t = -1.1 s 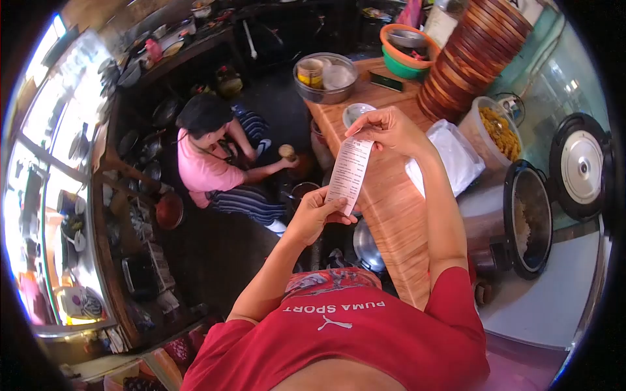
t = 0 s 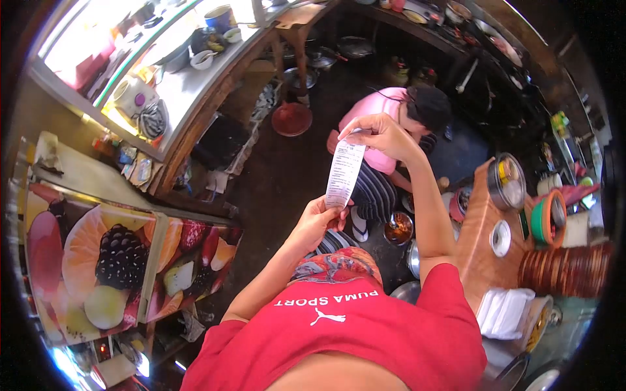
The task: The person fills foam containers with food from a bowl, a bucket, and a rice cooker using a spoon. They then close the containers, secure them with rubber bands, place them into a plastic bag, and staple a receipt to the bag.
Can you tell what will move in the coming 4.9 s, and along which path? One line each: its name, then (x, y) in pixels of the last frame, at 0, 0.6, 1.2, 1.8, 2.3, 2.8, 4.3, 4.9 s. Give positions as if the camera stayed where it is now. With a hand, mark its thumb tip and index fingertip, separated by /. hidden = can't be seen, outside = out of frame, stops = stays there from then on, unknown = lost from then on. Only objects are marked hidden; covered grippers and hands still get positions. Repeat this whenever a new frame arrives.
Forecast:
white paper receipt: (343, 174) (269, 95) (200, 92) (150, 102) (153, 100) (184, 85) (453, 305) (491, 335)
small light-blue stapler: hidden hidden (131, 31) (131, 37) (159, 41) (203, 51) (476, 327) (499, 351)
left hand: (342, 206)/(349, 203) (270, 117)/(277, 119) (205, 94)/(208, 90) (157, 101)/(159, 92) (158, 101)/(163, 89) (185, 94)/(198, 82) (433, 308)/(420, 317) (519, 302)/(526, 296)
right hand: (349, 141)/(344, 139) (270, 72)/(266, 72) (193, 69)/(190, 71) (127, 43)/(133, 37) (133, 25)/(135, 25) (204, 63)/(205, 69) (469, 310)/(464, 311) (498, 341)/(495, 342)

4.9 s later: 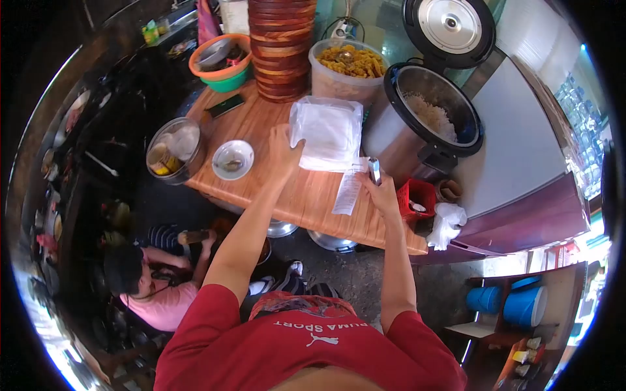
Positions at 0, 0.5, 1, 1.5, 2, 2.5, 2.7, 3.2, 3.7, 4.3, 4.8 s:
white paper receipt: (349, 189) (359, 125) (363, 131) (365, 139) (357, 173) (343, 180) (345, 179) (344, 169) (345, 175) (343, 172) (345, 162)
small light-blue stapler: (375, 171) (377, 101) (386, 110) (389, 123) (378, 159) (356, 170) (358, 168) (355, 143) (354, 148) (348, 149) (403, 164)
white plastic bag of foam containers: (327, 133) (332, 114) (342, 112) (335, 126) (337, 128) (336, 129) stops
left hand: (302, 142)/(292, 130) (311, 103)/(313, 107) (311, 113)/(309, 108) (336, 159)/(335, 151) stops
right hand: (358, 175)/(362, 171) (362, 111)/(363, 116) (371, 117)/(370, 119) (374, 129)/(375, 130) (365, 163)/(366, 158) (345, 174)/(349, 169) (350, 170)/(353, 168) (347, 143)/(347, 146) (344, 151)/(346, 153) (336, 151)/(344, 152) (395, 156)/(389, 160)

